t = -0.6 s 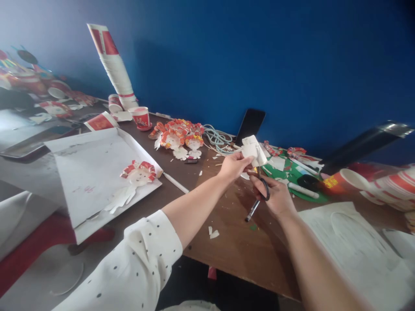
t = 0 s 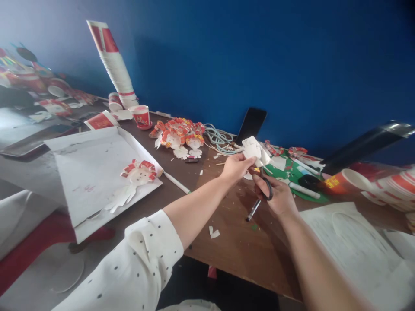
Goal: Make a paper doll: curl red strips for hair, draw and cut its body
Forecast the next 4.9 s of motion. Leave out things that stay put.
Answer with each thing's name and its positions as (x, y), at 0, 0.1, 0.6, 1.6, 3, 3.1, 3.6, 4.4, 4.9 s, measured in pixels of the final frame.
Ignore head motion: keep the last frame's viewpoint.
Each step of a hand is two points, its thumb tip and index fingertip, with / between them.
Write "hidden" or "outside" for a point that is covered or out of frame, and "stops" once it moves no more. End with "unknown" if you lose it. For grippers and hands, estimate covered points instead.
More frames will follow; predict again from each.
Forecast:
right hand: (254, 176)/(250, 178) (254, 175)/(249, 176) (253, 174)/(249, 173) (253, 174)/(249, 175) (251, 175)/(251, 185) (251, 176)/(251, 184) (253, 175)/(254, 186) (254, 173)/(259, 189) (257, 175)/(264, 191)

